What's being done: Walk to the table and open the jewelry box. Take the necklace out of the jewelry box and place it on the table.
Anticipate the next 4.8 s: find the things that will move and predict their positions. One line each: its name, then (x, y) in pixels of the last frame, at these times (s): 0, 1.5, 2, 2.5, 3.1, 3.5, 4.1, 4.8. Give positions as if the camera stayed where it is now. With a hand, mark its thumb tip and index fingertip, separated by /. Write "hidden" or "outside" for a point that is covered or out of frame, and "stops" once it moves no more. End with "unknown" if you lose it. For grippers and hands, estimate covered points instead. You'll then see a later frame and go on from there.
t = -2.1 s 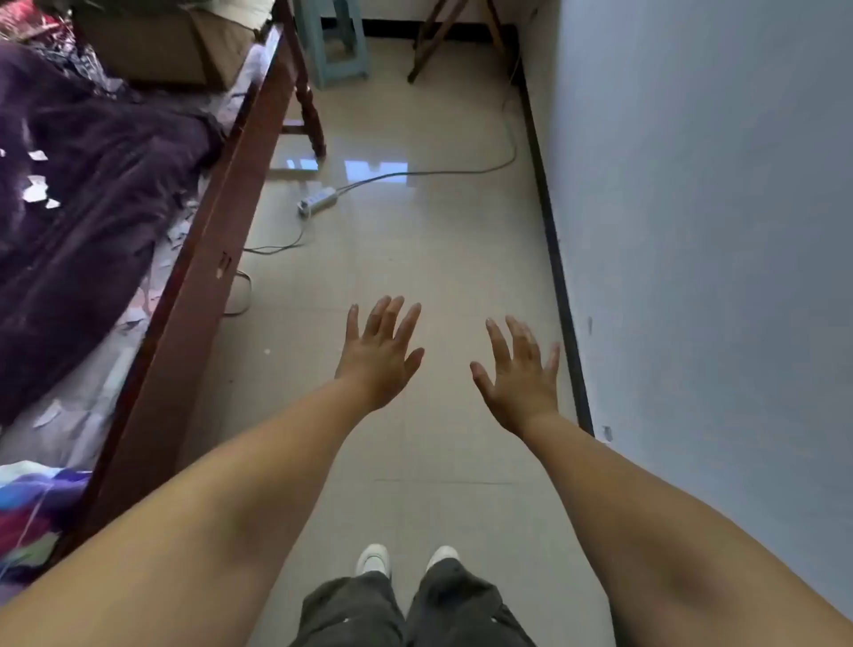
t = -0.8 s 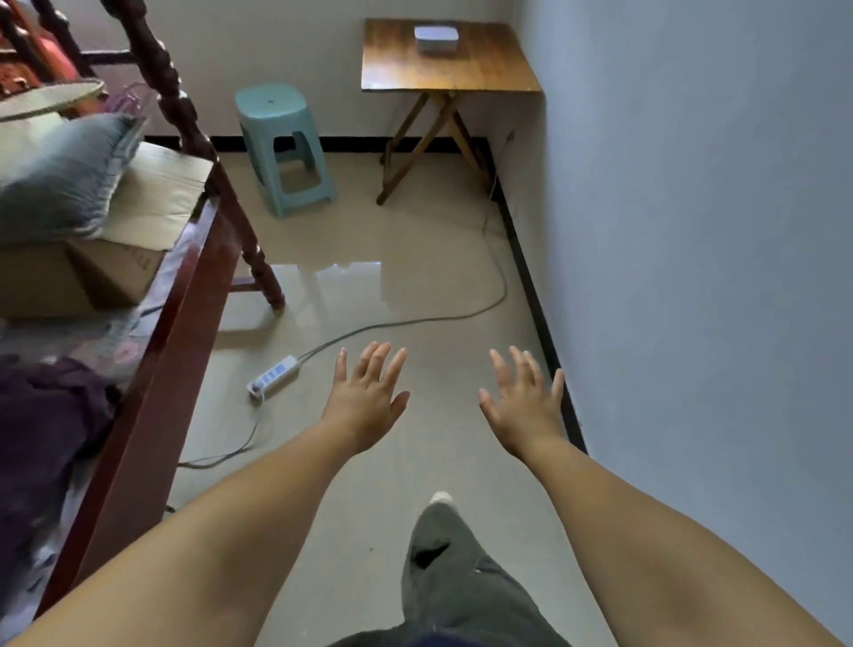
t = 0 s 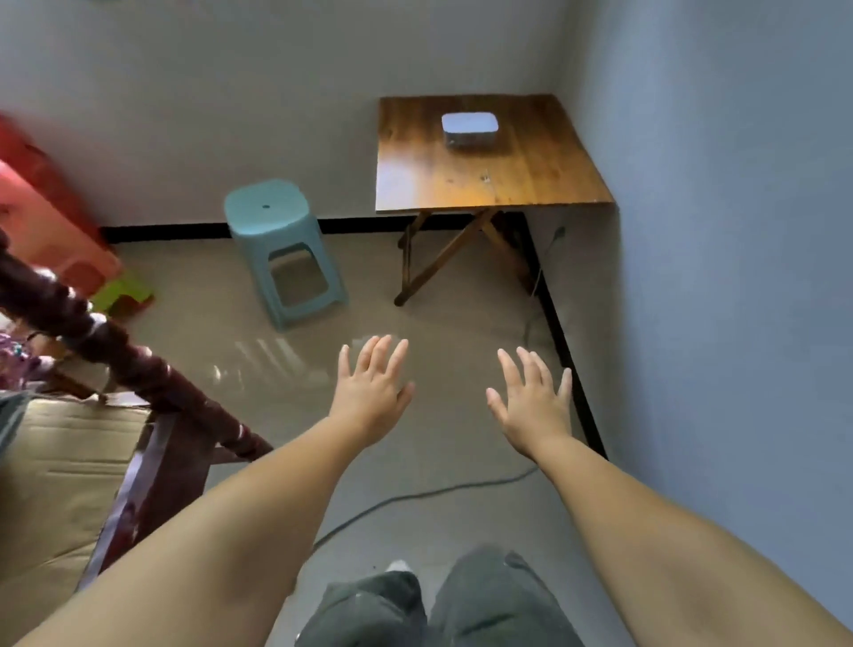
silver necklace with pale heart pendant: hidden hidden hidden (451, 128) (451, 128) hidden hidden (457, 108)
left hand: (409, 378)/(401, 337) (447, 134)/(435, 133) (449, 133)/(446, 122) (446, 93)/(448, 95) (441, 122)/(445, 124) (439, 137)/(442, 133) (441, 133)/(447, 130) (443, 117)/(443, 121)
right hand: (492, 385)/(505, 348) (492, 132)/(502, 134) (496, 127)/(500, 127) (493, 94)/(492, 98) (490, 104)/(491, 103) (448, 133)/(445, 136) (446, 133)/(445, 134) (467, 101)/(466, 101)

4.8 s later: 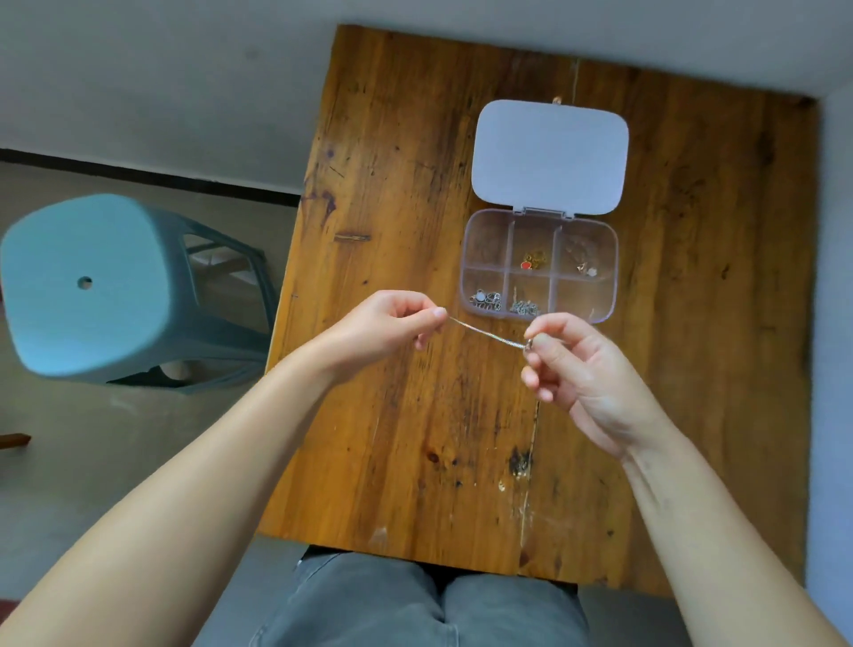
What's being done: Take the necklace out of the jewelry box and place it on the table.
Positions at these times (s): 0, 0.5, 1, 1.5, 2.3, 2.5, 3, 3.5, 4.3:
silver necklace with pale heart pendant: (490, 335) (422, 407) (425, 415) (448, 412) stops
gold necklace with red pendant: (532, 260) (532, 260) (532, 260) (527, 263) (566, 298) (551, 344) (488, 407) stops
left hand: (448, 310)/(442, 340) (439, 349)/(422, 347) (447, 346)/(440, 333) (473, 305)/(469, 304) (554, 312)/(555, 327) (510, 341)/(513, 362) (482, 355)/(483, 359) (519, 317)/(521, 302) (515, 309)/(522, 303)
right hand: (532, 337)/(528, 335) (419, 454)/(414, 450) (414, 468)/(414, 449) (544, 264)/(522, 246) (568, 270)/(553, 272) (582, 340)/(580, 342) (474, 452)/(480, 454) (605, 263)/(583, 249) (602, 270)/(589, 265)

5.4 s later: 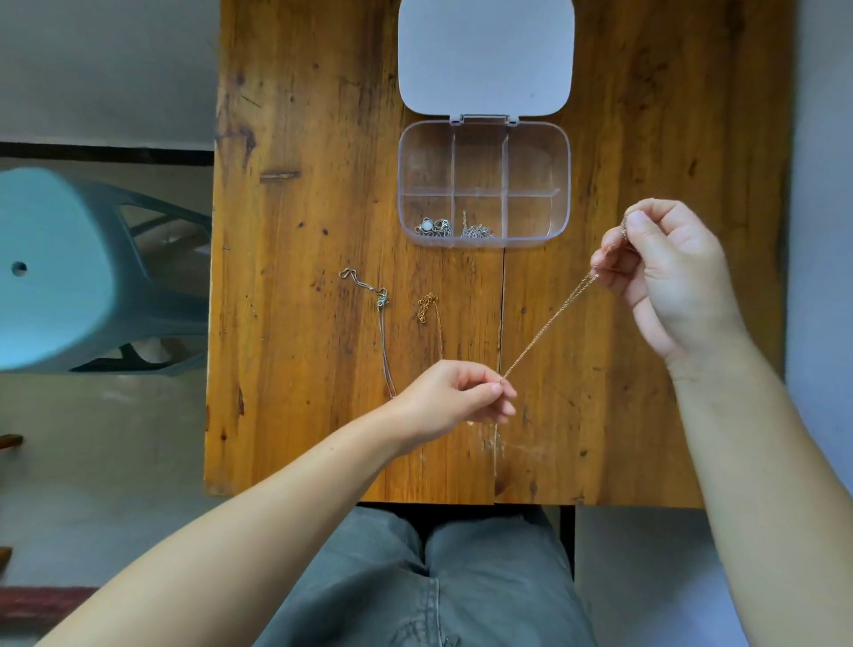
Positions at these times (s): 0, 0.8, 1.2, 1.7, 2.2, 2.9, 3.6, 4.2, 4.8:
thin gold necklace with white flower pendant: (550, 320) (496, 334) (494, 335) (490, 356) stops
silver necklace with round white pendant: (433, 227) (433, 227) (433, 227) (433, 227) hidden hidden (560, 360) (561, 353) (561, 353)
thin silver necklace with small silver charm: (476, 229) (476, 229) (476, 229) (476, 229) (476, 229) (476, 229) (476, 229) (476, 229) (512, 235)
left hand: (498, 383)/(512, 400) (467, 401)/(485, 356) (473, 426)/(486, 402) (428, 296)/(426, 265) (403, 232)/(400, 221) (410, 238)/(421, 196) (571, 317)/(544, 310) (536, 272)/(536, 263) (439, 232)/(443, 230)
right hand: (631, 214)/(621, 211) (526, 253)/(518, 252) (485, 278)/(479, 279) (436, 207)/(418, 207) (437, 226)/(440, 233) (436, 214)/(425, 215) (562, 401)/(561, 396) (558, 341)/(560, 334) (483, 244)/(479, 245)

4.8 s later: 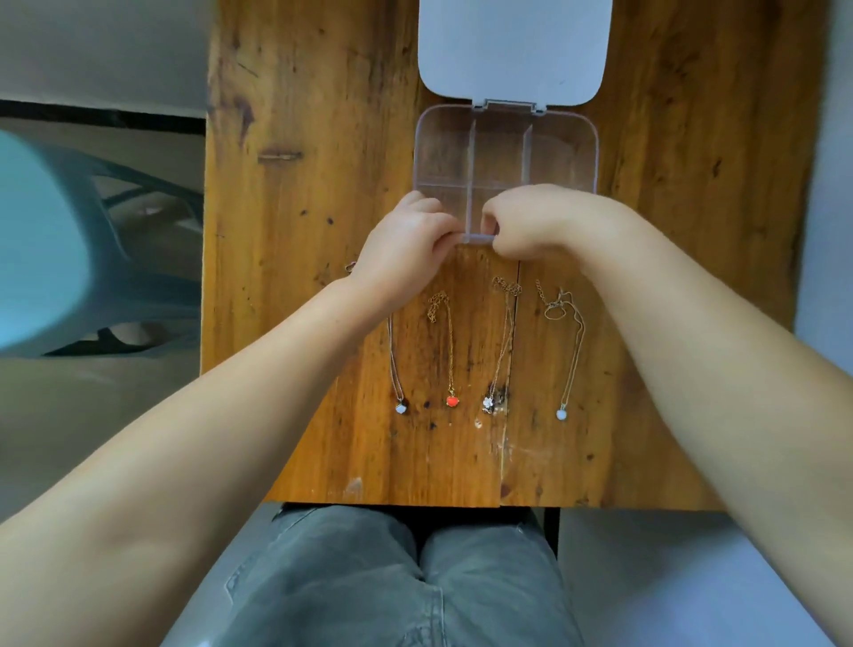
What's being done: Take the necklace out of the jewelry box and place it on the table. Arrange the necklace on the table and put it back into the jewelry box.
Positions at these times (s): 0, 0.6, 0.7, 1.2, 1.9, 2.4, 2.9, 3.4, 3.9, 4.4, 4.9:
silver necklace with pale heart pendant: (393, 351) (393, 351) (393, 351) (393, 351) (393, 351) (393, 351) (382, 347) (413, 289) (513, 80) (448, 155) (448, 155)
thin silver necklace with small silver charm: (536, 237) (611, 254) (636, 283) (714, 375) (688, 387) (674, 361) stops
left hand: (456, 226)/(459, 224) (583, 256)/(577, 289) (584, 267)/(573, 301) (607, 317)/(606, 339) (659, 285)/(656, 274) (381, 343)/(382, 337) (398, 396)/(376, 395) (435, 324)/(422, 285) (430, 130)/(451, 143) (411, 171)/(436, 170) (461, 394)/(440, 373)
right hand: (500, 240)/(494, 240) (621, 233)/(619, 239) (661, 271)/(661, 277) (749, 399)/(752, 392) (644, 418)/(634, 420) (528, 338)/(512, 342) (386, 297)/(387, 281) (415, 255)/(415, 268) outside (490, 128)/(479, 118) (436, 306)/(440, 298)

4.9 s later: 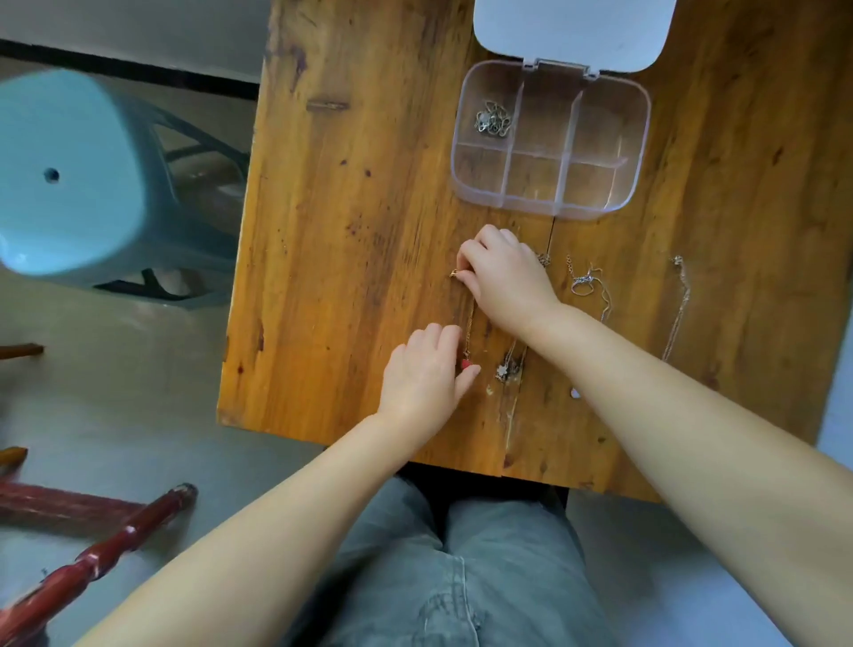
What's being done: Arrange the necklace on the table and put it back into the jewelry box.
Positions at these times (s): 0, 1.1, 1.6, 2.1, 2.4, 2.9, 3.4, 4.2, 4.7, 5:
gold necklace with red pendant: (468, 320) outside (541, 127) (549, 133) stops
silver necklace with round white pendant: (596, 293) (596, 293) (596, 293) (596, 293) (615, 351) (717, 226) (525, 121) (477, 183) stops
thin silver necklace with small silver charm: (680, 310) (680, 310) (680, 310) (680, 310) (680, 310) (680, 310) (680, 310) (680, 310) (725, 375) (741, 247)
left hand: (476, 360)/(457, 338) (571, 49)/(585, 77) (521, 86)/(538, 98) (548, 338)/(551, 337) (595, 383)/(571, 338) (601, 296)/(608, 323) (481, 134)/(493, 144) (686, 280)/(709, 247) (659, 284)/(676, 287) (669, 186)/(675, 195)
right hand: (461, 270)/(467, 263) outside (570, 105)/(552, 99) (578, 284)/(587, 261) (591, 280)/(589, 286) (817, 72)/(810, 76) (527, 86)/(527, 84) (665, 396)/(671, 386) (663, 409)/(656, 405) (727, 290)/(716, 281)

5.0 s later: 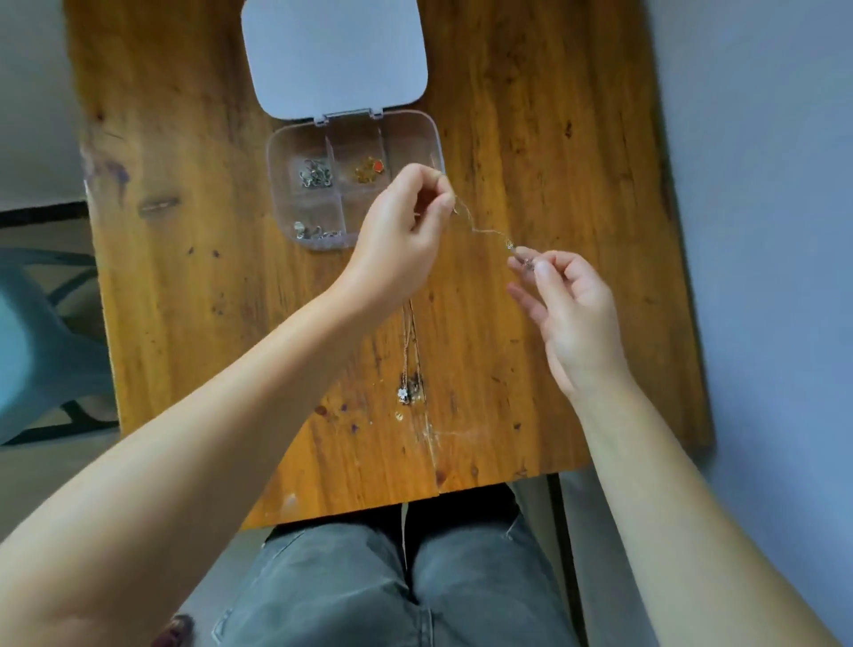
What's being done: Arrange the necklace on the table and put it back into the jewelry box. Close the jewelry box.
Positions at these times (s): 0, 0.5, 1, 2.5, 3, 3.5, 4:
clear jewelry box with white lid: (348, 120) (348, 120) (348, 120) (348, 120) (348, 120) (357, 125) (368, 180)
thin gold necklace with white flower pendant: (408, 350) (408, 350) (408, 350) (626, 307) (607, 279) hidden hidden
thin silver necklace with small silver charm: (485, 231) (361, 212) (371, 225) (371, 225) (371, 225) (371, 225) hidden
left hand: (443, 193)/(448, 199) (348, 189)/(353, 190) (386, 291)/(404, 268) (647, 241)/(642, 243) (558, 170)/(561, 156) (256, 79)/(231, 57) (260, 177)/(276, 153)
right hand: (537, 261)/(524, 256) (379, 197)/(376, 202) (427, 365)/(422, 353) (624, 356)/(624, 359) (613, 318)/(626, 320) (433, 56)/(443, 40) (455, 149)/(446, 130)

